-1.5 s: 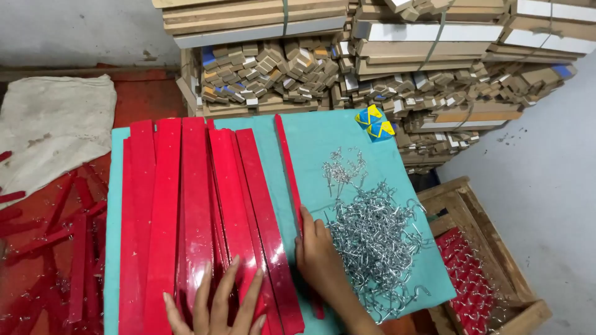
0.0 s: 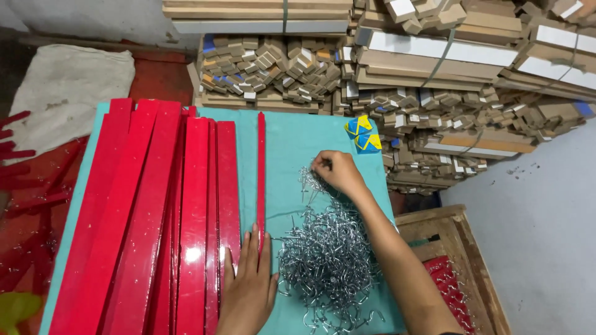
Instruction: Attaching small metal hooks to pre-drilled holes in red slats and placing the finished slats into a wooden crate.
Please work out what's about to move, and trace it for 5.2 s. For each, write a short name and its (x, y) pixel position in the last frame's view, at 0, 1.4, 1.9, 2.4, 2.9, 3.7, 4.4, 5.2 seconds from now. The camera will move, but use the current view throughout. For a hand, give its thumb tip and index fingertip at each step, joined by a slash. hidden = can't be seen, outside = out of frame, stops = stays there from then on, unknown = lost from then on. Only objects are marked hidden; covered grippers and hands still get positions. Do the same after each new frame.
small screw eye: (313, 167) (264, 138) stops
left hand: (278, 273)/(267, 233) (278, 299)/(264, 240) (279, 298)/(262, 242) (279, 300)/(264, 241) (278, 299)/(262, 240) (280, 302)/(262, 241) (278, 298)/(261, 241) (278, 296)/(260, 240)
right hand: (314, 167)/(313, 168) (265, 137)/(271, 144) (258, 149)/(264, 138) (260, 137)/(268, 147) (257, 137)/(269, 144) (257, 138)/(268, 149) (257, 136)/(265, 146) (265, 139)/(268, 141)

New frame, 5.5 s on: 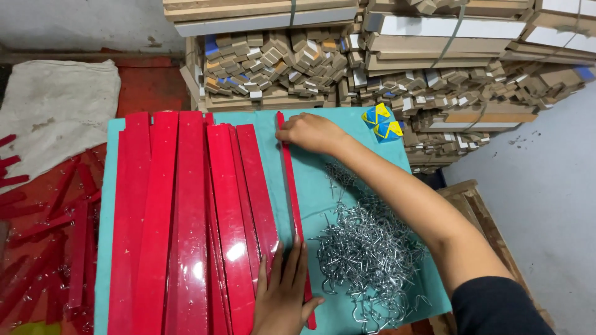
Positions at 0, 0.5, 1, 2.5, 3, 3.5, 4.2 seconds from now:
red slat: (295, 220) (295, 217) (297, 213) (298, 205) (295, 201) stops
small screw eye: (281, 137) (290, 145) hidden (304, 142) hidden hidden hidden
small screw eye: hidden hidden (339, 173) (323, 248) (307, 260) stops
left hand: (326, 299)/(305, 246) (325, 298)/(306, 246) (324, 292)/(307, 239) (317, 295)/(313, 261) (318, 296)/(299, 254) stops
right hand: (288, 143)/(280, 136) (290, 146)/(299, 145) (339, 173)/(342, 175) (326, 253)/(335, 255) (310, 261)/(306, 262) (311, 265)/(309, 264) (311, 263)/(311, 265)

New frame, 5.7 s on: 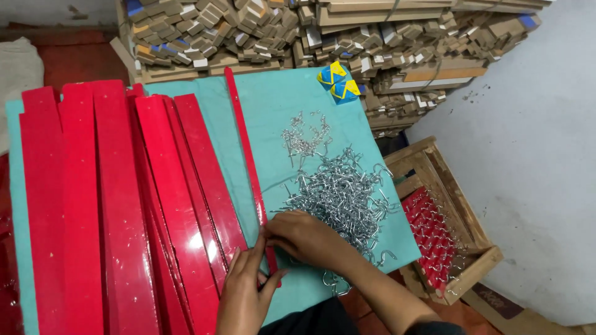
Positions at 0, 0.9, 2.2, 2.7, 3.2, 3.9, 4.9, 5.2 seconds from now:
red slat: (253, 177) (260, 173) (254, 180) (254, 180) (254, 180) (250, 187) stops
pile of metal hooks: (340, 203) (340, 203) (340, 203) (340, 203) (340, 203) (336, 211) (327, 191) (334, 191)
left hand: (285, 270)/(263, 232) (277, 274)/(260, 230) (284, 271)/(256, 232) (283, 275)/(259, 231) (286, 273)/(261, 228) (277, 273)/(253, 224) (306, 278)/(316, 248) (330, 295)/(343, 275)
right hand: (268, 241)/(267, 239) (269, 242)/(276, 241) (269, 249)/(273, 242) (263, 246)/(271, 241) (270, 246)/(271, 241) (311, 261)/(318, 218) (344, 239)/(346, 207) (340, 234)/(335, 208)

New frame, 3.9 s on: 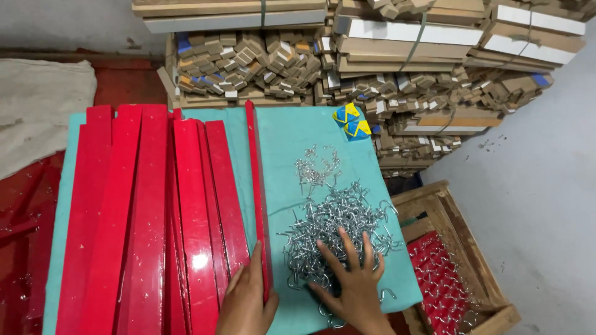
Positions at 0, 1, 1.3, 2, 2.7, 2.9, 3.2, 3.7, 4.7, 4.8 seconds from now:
pile of metal hooks: (337, 237) (325, 215) (331, 217) (327, 221) (324, 232) stops
metal screw hook: hidden hidden hidden hidden (348, 204) (344, 199) (343, 195) (345, 199) (293, 227) (286, 232)
left hand: (275, 292)/(258, 241) (302, 299)/(314, 270) (324, 322)/(339, 303) (305, 285)/(321, 273) (264, 267)/(273, 247) (270, 265)/(276, 246) (271, 263)/(275, 244) (295, 251)/(288, 222) (285, 238)/(291, 249) (279, 238)/(288, 244)
right hand: (309, 284)/(320, 242) (342, 264)/(346, 233) (340, 261)/(337, 235) (340, 229)/(343, 224) (349, 209)/(351, 211) (346, 204)/(347, 206) (345, 199)/(346, 202) (353, 199)/(355, 198) (296, 229)/(288, 219) (290, 238)/(284, 232)

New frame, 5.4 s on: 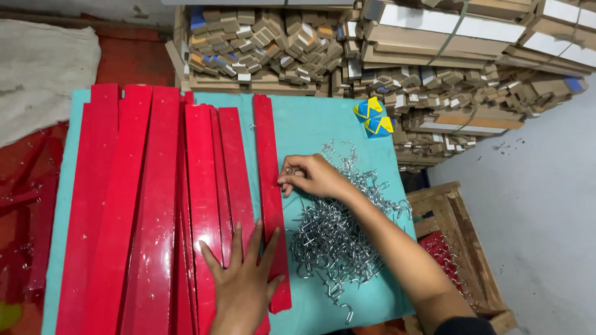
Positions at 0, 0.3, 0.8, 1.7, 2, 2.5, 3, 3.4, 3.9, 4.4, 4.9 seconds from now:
red slat: (272, 202) (272, 200) (273, 198) (274, 204) (282, 217) (183, 272) (260, 136) (275, 192) (271, 192) stops
small screw eye: (251, 127) (252, 125) (254, 125) (253, 128) (261, 138) hidden hidden hidden hidden hidden hidden
metal screw hook: (285, 178) (286, 178) (285, 177) (303, 174) (315, 176) (327, 185) (344, 207) (325, 212) (286, 174) (277, 172) (272, 166)
left hand: (283, 277)/(277, 231) (283, 277)/(276, 229) (284, 276)/(278, 229) (287, 324)/(291, 245) (295, 332)/(299, 254) (116, 311)/(99, 220) outside (265, 97)/(262, 76) (270, 240)/(276, 203) stops
right hand: (279, 182)/(283, 184) (282, 182)/(285, 184) (281, 180)/(286, 184) (297, 178)/(301, 182) (312, 177)/(316, 179) (330, 186)/(332, 185) (347, 211)/(343, 205) (328, 212)/(324, 207) (286, 179)/(289, 177) (275, 174)/(278, 171) (274, 174)/(273, 171)

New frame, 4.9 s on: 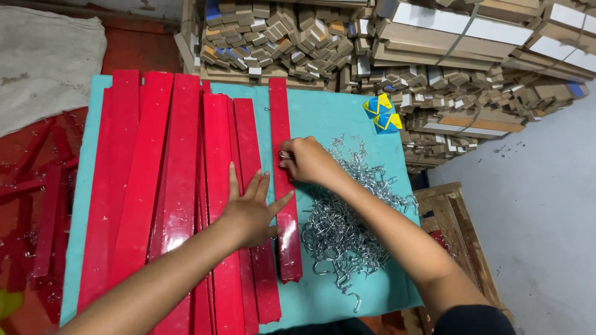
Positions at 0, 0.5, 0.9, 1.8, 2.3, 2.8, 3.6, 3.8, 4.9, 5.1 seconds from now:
red slat: (284, 179) (284, 179) (284, 181) (278, 190) stops
metal screw hook: (284, 156) (279, 159) (282, 156) (292, 175) stops
metal screw hook: hidden hidden hidden (294, 212) (300, 222) (301, 225) (294, 229) stops
left hand: (282, 230)/(289, 195) (281, 231)/(287, 196) (279, 233)/(287, 197) (281, 234)/(283, 206) (271, 240)/(284, 206) stops
right hand: (286, 164)/(285, 162) (279, 167)/(281, 165) (278, 166)/(279, 162) (297, 225)/(301, 216) (308, 226)/(304, 208) (309, 229)/(305, 229) (299, 232)/(292, 231) (298, 233)/(290, 229) (335, 196)/(327, 195) (349, 195)/(336, 185)

